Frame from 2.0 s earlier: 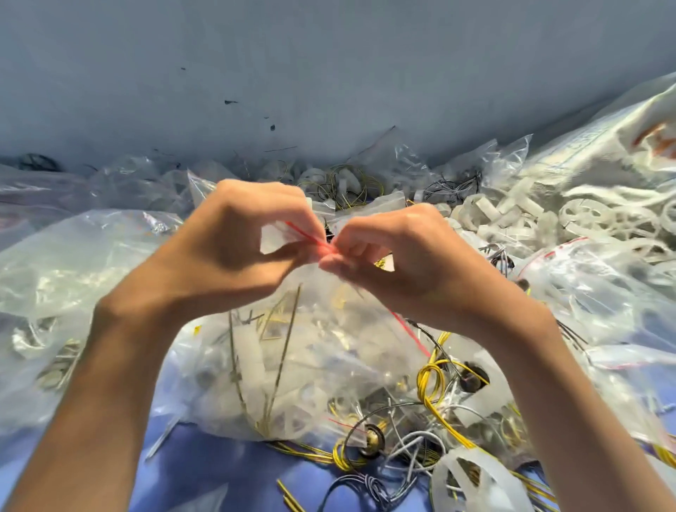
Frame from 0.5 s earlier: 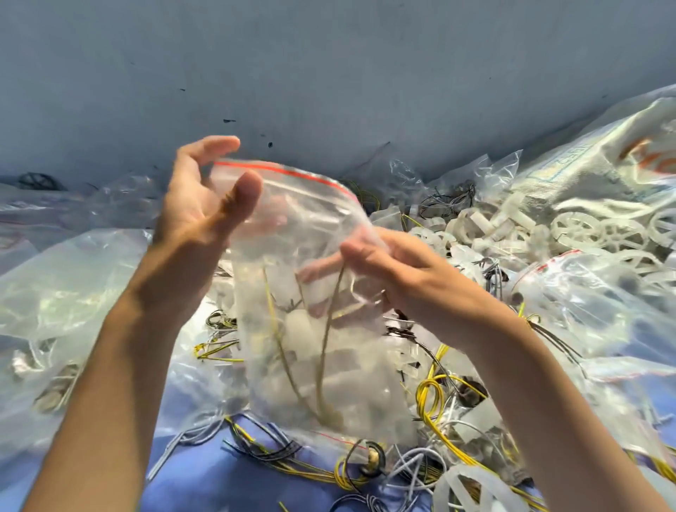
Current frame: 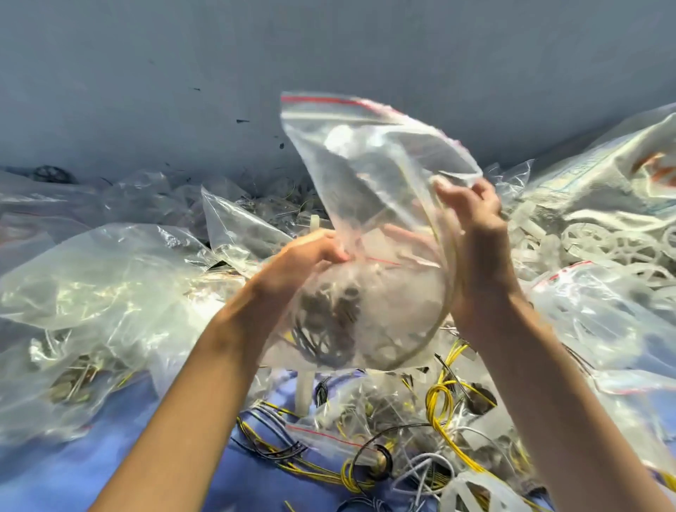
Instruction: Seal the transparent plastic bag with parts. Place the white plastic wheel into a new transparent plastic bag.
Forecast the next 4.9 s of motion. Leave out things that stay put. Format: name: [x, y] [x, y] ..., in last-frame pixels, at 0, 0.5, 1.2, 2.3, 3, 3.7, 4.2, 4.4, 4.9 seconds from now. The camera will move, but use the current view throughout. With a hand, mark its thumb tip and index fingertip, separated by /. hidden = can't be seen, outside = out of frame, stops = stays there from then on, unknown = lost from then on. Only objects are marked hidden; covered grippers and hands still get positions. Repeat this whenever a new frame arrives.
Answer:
clear zip bag filled with parts: [370, 248] [349, 257] [496, 200] [510, 235] stops
new clear zip bag with red strip: [602, 315] [602, 315] hidden [589, 332] [588, 330] [360, 201] [370, 201] [365, 207] [324, 241]
left hand: [341, 262]/[356, 260] [326, 253]/[345, 258] [335, 217]/[365, 234] [344, 222]/[361, 242] [346, 225]/[363, 245] [336, 212]/[367, 247] [345, 215]/[353, 247] [377, 251]/[333, 256] [280, 191]/[257, 166]
right hand: [420, 180]/[446, 176] [341, 256]/[358, 177] [494, 182]/[519, 169] [542, 320]/[550, 309] [562, 321]/[568, 301] [318, 286]/[307, 266] [324, 221]/[348, 247] [331, 208]/[347, 249] [359, 269]/[367, 280]

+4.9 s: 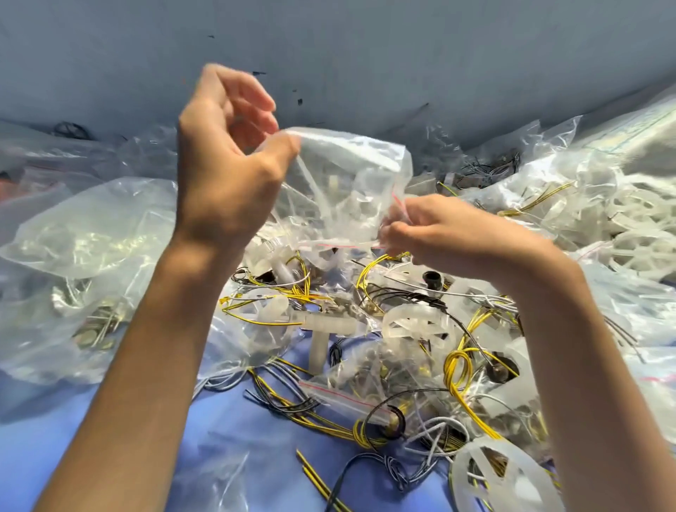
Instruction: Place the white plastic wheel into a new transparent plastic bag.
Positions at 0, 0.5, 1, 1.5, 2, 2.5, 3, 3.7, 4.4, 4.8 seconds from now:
new clear zip bag with red strip: [343, 192] [389, 177] [340, 167] [344, 183] [332, 221] [339, 231] [355, 250] [372, 219] [387, 203] [383, 199]
white plastic spoked wheel: [415, 327] [415, 327] [415, 327] [415, 327] [415, 327] [383, 268] [385, 207] [392, 229] [390, 224] [385, 189]
left hand: [296, 135]/[270, 102] [315, 178]/[366, 165] [284, 177]/[287, 95] [285, 188]/[303, 124] [311, 216]/[339, 192] [310, 236]/[355, 208] [357, 238]/[381, 206] [358, 227]/[401, 171] [385, 203]/[394, 144] [408, 215]/[391, 146]
right hand: [380, 228]/[387, 240] [412, 178]/[425, 159] [396, 192]/[413, 172] [403, 200]/[348, 177] [407, 331]/[379, 298] [376, 240]/[386, 236] [398, 148]/[406, 184] [380, 169]/[394, 217] [359, 182]/[382, 200] [372, 168]/[379, 163]

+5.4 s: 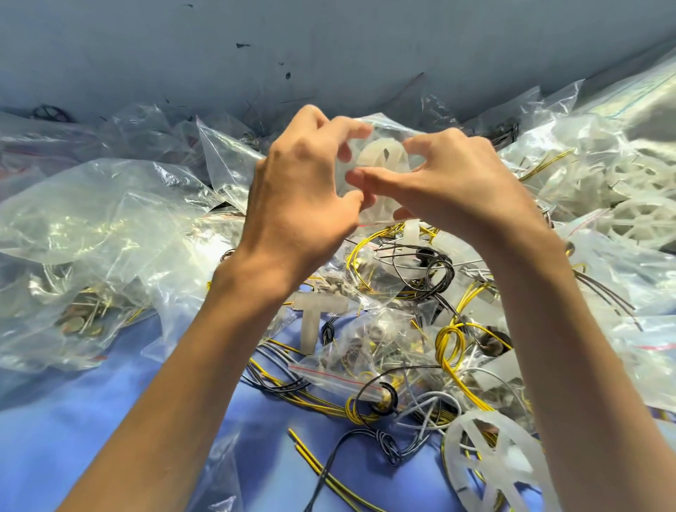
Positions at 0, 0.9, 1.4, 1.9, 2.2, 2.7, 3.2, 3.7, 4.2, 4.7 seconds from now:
new clear zip bag with red strip: [375, 174] [379, 198] [321, 184] [319, 187] [321, 188] [329, 193] [330, 195] [333, 194] [334, 193] [335, 207]
white plastic spoked wheel: [382, 169] [379, 225] [302, 234] [295, 236] [295, 236] [298, 240] [298, 242] [289, 240] [290, 249] [295, 250]
white plastic spoked wheel with long hub: [315, 305] [315, 305] [315, 305] [315, 305] [312, 304] [306, 302] [312, 301] [318, 307] [325, 288] [339, 220]
left hand: [373, 187]/[371, 121] [355, 183]/[394, 139] [303, 171]/[308, 122] [284, 161]/[278, 115] [287, 160]/[282, 113] [302, 171]/[301, 122] [309, 175]/[304, 126] [312, 181]/[310, 133] [316, 196]/[324, 148] [326, 220]/[346, 182]
right hand: [344, 164]/[379, 180] [368, 198]/[370, 198] [322, 263]/[331, 271] [324, 341]/[321, 335] [319, 341]/[316, 325] [309, 353]/[309, 336] [304, 342]/[314, 329] [309, 329]/[286, 290] [309, 297]/[318, 297] [343, 176]/[333, 202]

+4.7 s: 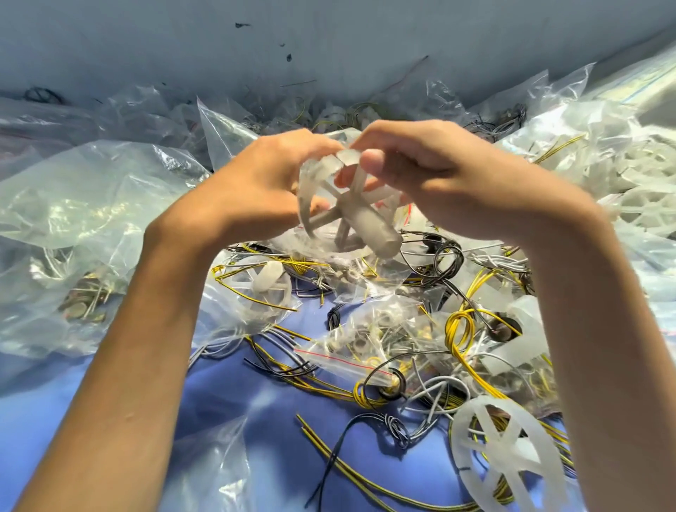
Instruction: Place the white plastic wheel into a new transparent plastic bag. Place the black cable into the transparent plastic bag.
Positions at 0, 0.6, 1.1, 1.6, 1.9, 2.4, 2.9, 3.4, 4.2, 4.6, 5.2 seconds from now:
new clear zip bag with red strip: [343, 190] [341, 196] [354, 182] [350, 185] [349, 183] [328, 149] [334, 165] [360, 173] [311, 267] [300, 295] [315, 297]
white plastic spoked wheel: [303, 234] [309, 235] [312, 233] [316, 231] [317, 230] [298, 214] [291, 218] [326, 211] [230, 311] [222, 347] [211, 353]
white plastic spoked wheel with long hub: [349, 203] [380, 160] [359, 199] [361, 196] [358, 218] [339, 176] [332, 202] [351, 212] [291, 326] [278, 343] [269, 350]
left hand: [335, 203]/[355, 165] [338, 205]/[364, 131] [356, 224]/[368, 123] [393, 210]/[370, 112] [328, 178]/[354, 120] [278, 115]/[295, 54] [311, 119]/[337, 66] [340, 243]/[330, 200] [279, 218]/[251, 236] [270, 284]/[296, 266] [292, 276]/[295, 274]
right hand: [356, 156]/[343, 184] [390, 109]/[388, 144] [358, 162]/[376, 180] [356, 170]/[357, 148] [349, 200]/[364, 185] [345, 199]/[338, 136] [363, 159]/[367, 171] [395, 89]/[404, 140] [365, 181]/[390, 223] [367, 264]/[375, 272] [365, 235]/[383, 258]

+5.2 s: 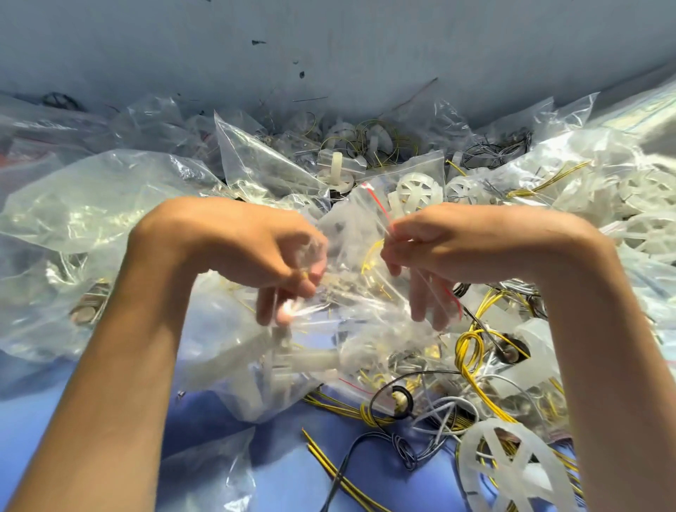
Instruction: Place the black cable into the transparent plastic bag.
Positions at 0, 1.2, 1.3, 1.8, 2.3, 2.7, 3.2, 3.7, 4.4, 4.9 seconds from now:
new clear zip bag with red strip: [327, 311] [325, 325] stops
white plastic spoked wheel: [227, 364] [228, 388] stops
white plastic spoked wheel with long hub: [280, 362] [264, 370] stops
knotted black cable: hidden [441, 230] [432, 208] [435, 198] [434, 184] [400, 158] [392, 153] [401, 111] [406, 117] [385, 117]
left hand: [304, 289]/[308, 287] [391, 210]/[389, 183] [402, 220]/[393, 183] [416, 204]/[385, 148] [410, 175]/[411, 155] [366, 149]/[380, 158] [336, 153]/[348, 171] [378, 149]/[402, 134] [360, 137]/[371, 151] [386, 130]/[379, 135]
right hand: [378, 251]/[395, 275] [431, 228]/[421, 211] [419, 206]/[412, 189] [417, 186]/[400, 182] [416, 170]/[393, 177] [412, 183]/[409, 177] [426, 162]/[420, 167] [428, 124]/[420, 112] [448, 114]/[438, 123] [401, 119]/[401, 137]

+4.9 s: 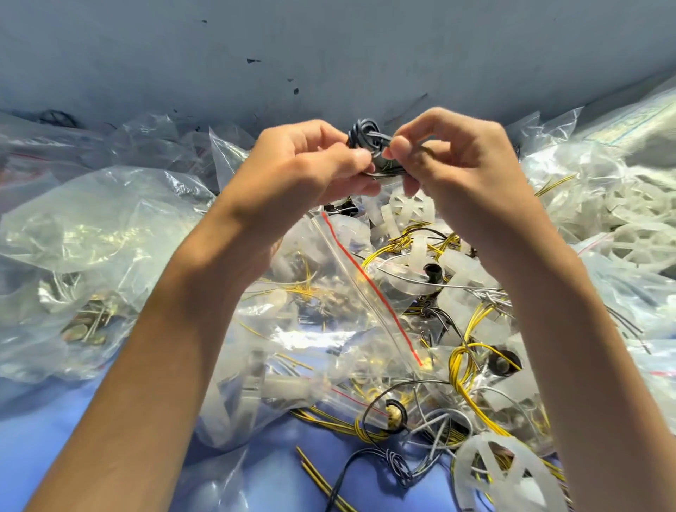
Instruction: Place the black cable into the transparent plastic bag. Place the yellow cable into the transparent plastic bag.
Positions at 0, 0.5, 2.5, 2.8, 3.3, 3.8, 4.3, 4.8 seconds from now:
new clear zip bag with red strip: [308, 333] [308, 333] [343, 323] [359, 327] [334, 331] [280, 347] stops
white plastic spoked wheel: [214, 410] [214, 410] [258, 401] [265, 404] [237, 409] [220, 401] stops
white plastic spoked wheel with long hub: [256, 387] [256, 387] [306, 386] [314, 392] [284, 388] [273, 371] stops
knotted black cable: [370, 143] [364, 169] [243, 371] [251, 367] [228, 367] [210, 378] stops
knotted yellow cable: [464, 366] [464, 366] [464, 366] [464, 366] [464, 366] [471, 359] [464, 322] [409, 209]
left hand: [374, 150]/[367, 155] [354, 177]/[356, 173] [346, 330]/[325, 302] [326, 298]/[313, 288] [363, 285]/[338, 237] [507, 357]/[436, 329] [469, 327]/[452, 313] [411, 201]/[420, 195]
right hand: [389, 140]/[389, 157] [403, 164]/[401, 149] [373, 234]/[352, 241] [395, 222]/[384, 236] [405, 206]/[399, 219] [413, 198]/[407, 214] [410, 205]/[401, 216] [414, 189]/[404, 223]

